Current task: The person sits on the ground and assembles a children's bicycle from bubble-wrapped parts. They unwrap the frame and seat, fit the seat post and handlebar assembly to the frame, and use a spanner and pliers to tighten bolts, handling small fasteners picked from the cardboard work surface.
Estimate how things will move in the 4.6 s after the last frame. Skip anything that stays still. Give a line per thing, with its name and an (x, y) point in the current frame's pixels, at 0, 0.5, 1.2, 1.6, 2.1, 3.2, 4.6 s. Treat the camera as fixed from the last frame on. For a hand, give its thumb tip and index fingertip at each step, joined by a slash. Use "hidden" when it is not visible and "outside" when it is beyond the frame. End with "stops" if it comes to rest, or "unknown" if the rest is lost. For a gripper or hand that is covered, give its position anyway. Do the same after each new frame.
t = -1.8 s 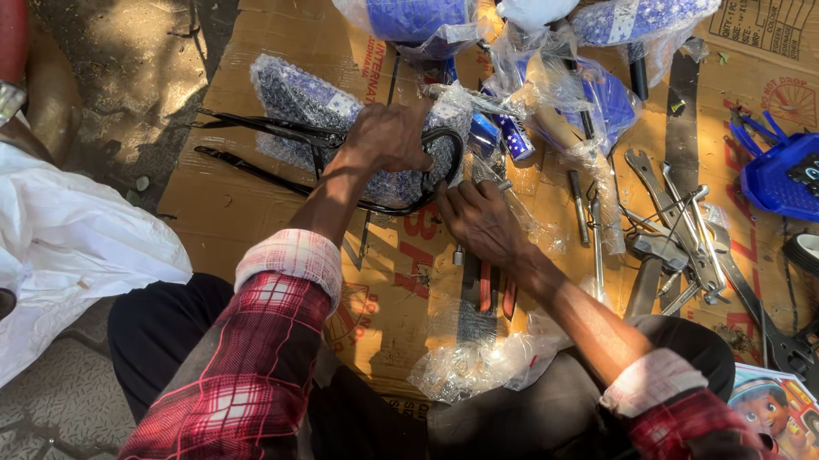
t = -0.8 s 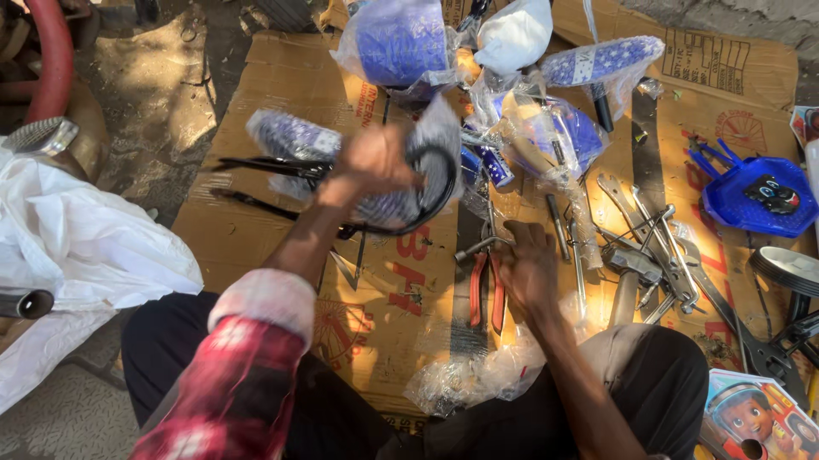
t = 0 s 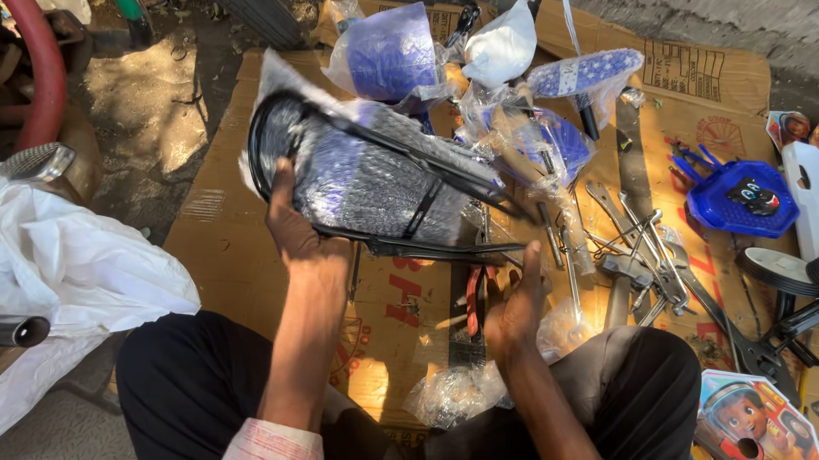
bubble-wrapped seat pad: (377, 172) (456, 185) (397, 153) (419, 180) (410, 192) (397, 192) (401, 191)
black metal carrier rack: (403, 198) (482, 203) (462, 166) (504, 299) (497, 350) (484, 353) (499, 341)
left hand: (279, 161)/(301, 148) (357, 250)/(380, 246) (370, 173)/(341, 170) (383, 194)/(377, 199) (372, 207)/(357, 198) (394, 212)/(381, 197) (368, 192)/(362, 185)
right hand: (534, 250)/(502, 260) (512, 212)/(494, 199) (453, 175)/(467, 147) (462, 284)/(455, 255) (476, 286)/(460, 262) (413, 189)/(422, 186) (399, 219)/(393, 214)

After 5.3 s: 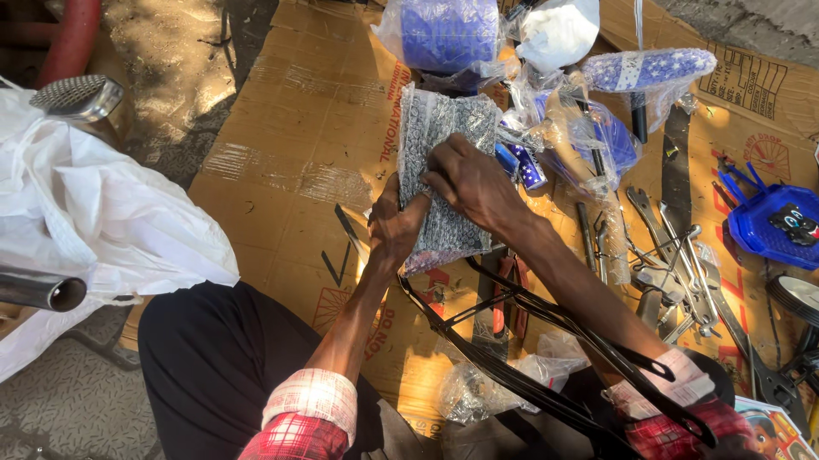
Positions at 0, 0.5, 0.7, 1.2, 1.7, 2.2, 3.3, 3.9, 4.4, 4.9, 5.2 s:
bubble-wrapped seat pad: (445, 172) (443, 174) (445, 174) (448, 175) (450, 176) (448, 175) (462, 142) (462, 139) (456, 140) (458, 138) (462, 137)
black metal carrier rack: (537, 342) (536, 343) (536, 340) (536, 341) (536, 340) (534, 344) (469, 135) stops
left hand: (421, 193)/(418, 185) (427, 195)/(423, 171) (422, 198)/(414, 182) (426, 192)/(417, 186) (428, 194)/(417, 169) (422, 195)/(417, 178) (394, 159)/(426, 160) (413, 165)/(404, 128) (423, 166)/(416, 136) (423, 159)/(407, 125) (425, 159)/(406, 132)
right hand: (426, 175)/(434, 165) (435, 185)/(428, 173) (435, 178)/(426, 173) (428, 181)/(433, 165) (427, 169)/(432, 162) (535, 310)/(515, 276) (510, 149)/(517, 146) (508, 143)/(533, 123) (530, 139)/(516, 169) (539, 174)/(529, 171) (440, 202)/(451, 183)

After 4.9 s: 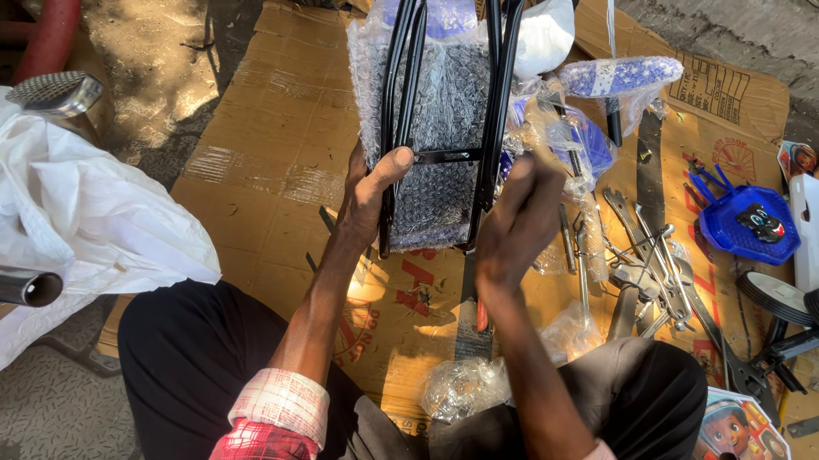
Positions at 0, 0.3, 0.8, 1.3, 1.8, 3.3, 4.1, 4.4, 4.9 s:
black metal carrier rack: (445, 134) (449, 136) (449, 137) (445, 133) (448, 136) (453, 137) (449, 127) (447, 125) (444, 117)
left hand: (403, 157)/(388, 125) (405, 157)/(387, 133) (408, 157)/(374, 118) (404, 157)/(383, 131) (408, 154)/(369, 116) (410, 158)/(392, 123) (425, 176)/(371, 122) (421, 171)/(367, 127) (421, 157)/(368, 133)
right hand: (514, 171)/(506, 169) (421, 199)/(431, 181) (409, 203)/(422, 206) (416, 179)/(428, 178) (439, 182)/(436, 200) (501, 105)/(491, 126) (487, 92)/(503, 151) (485, 86)/(500, 112) (534, 193)/(518, 196)

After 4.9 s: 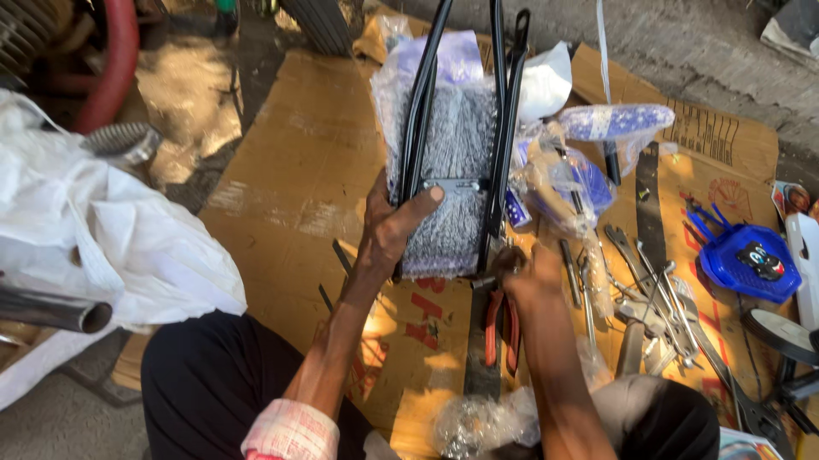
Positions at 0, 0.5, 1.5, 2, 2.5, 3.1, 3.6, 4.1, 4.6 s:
bubble-wrapped seat pad: (448, 172) (444, 171) (449, 156) (452, 157) (451, 156) (449, 155) (449, 160) (448, 163) (452, 180)
left hand: (434, 197)/(382, 172) (421, 177)/(380, 153) (410, 171)/(408, 169) (410, 172)/(407, 169) (408, 175)/(416, 182) (411, 173)/(419, 179) (409, 180)/(413, 174) (410, 182)/(411, 182) (427, 208)/(385, 172)
right hand: (539, 230)/(523, 232) (522, 225)/(519, 221) (428, 185)/(435, 185) (424, 200)/(438, 191) (429, 195)/(436, 183) (428, 180)/(434, 182) (425, 187)/(432, 186) (423, 185)/(429, 181) (491, 191)/(490, 180)

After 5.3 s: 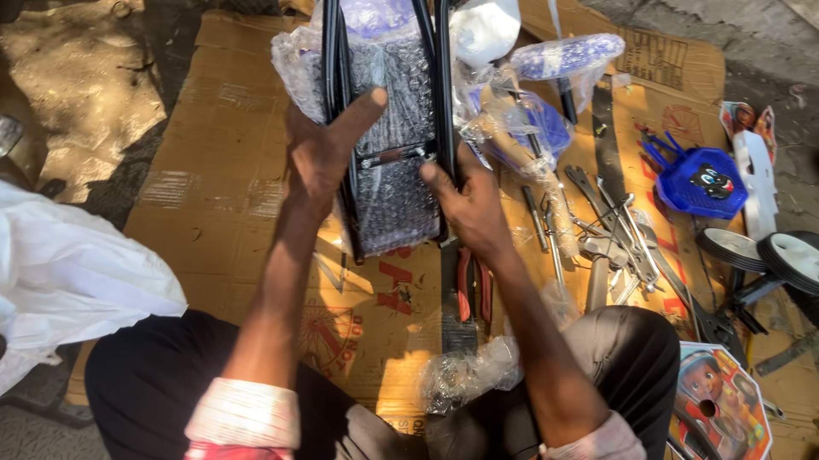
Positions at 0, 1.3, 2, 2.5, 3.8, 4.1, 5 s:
bubble-wrapped seat pad: (388, 141) (383, 105) (384, 106) (388, 110) (395, 111) stops
black metal carrier rack: (390, 130) (388, 101) (392, 102) (395, 106) (402, 110) stops
Y-shaped socket wrench: hidden (455, 212) (398, 180) (405, 186) (411, 195) (402, 194) (403, 199)
left hand: (373, 116)/(305, 74) (352, 94)/(324, 70) (354, 100)/(297, 57) (385, 157)/(307, 96) (385, 156)/(312, 101) (386, 154)/(326, 102) (392, 156)/(314, 104)
right hand: (428, 169)/(431, 148) (446, 223)/(446, 215) (417, 198)/(399, 177) (411, 178)/(437, 156) (415, 205)/(431, 195) (408, 207)/(406, 178) (406, 217)/(398, 161)

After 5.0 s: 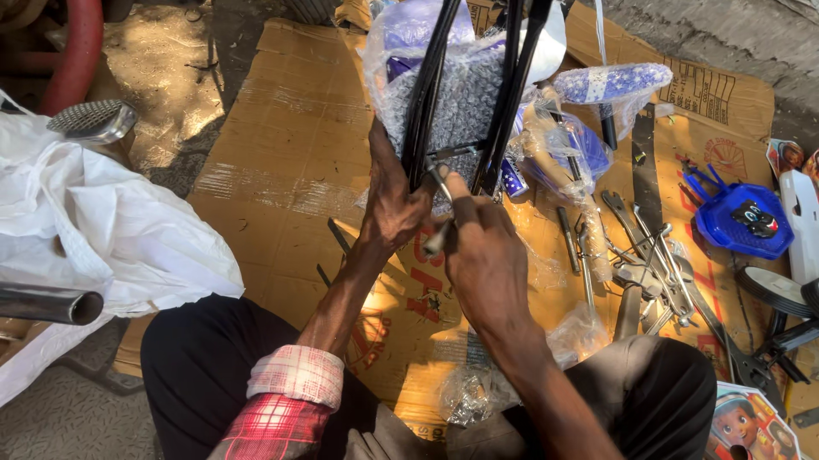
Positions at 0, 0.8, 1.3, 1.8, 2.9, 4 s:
bubble-wrapped seat pad: (450, 121) (457, 117) (456, 112) (467, 121) (468, 118) (458, 142)
Y-shaped socket wrench: (450, 211) (454, 212) (455, 207) (455, 211) (453, 228) (456, 229)
left hand: (439, 167)/(371, 112) (455, 169)/(384, 113) (455, 166)/(378, 109) (458, 178)/(399, 115) (448, 168)/(403, 127) (440, 201)/(398, 150)
right hand: (452, 228)/(452, 173) (448, 227)/(463, 198) (459, 225)/(452, 224) (444, 207)/(447, 222) (457, 201)/(462, 188) (443, 201)/(442, 206)

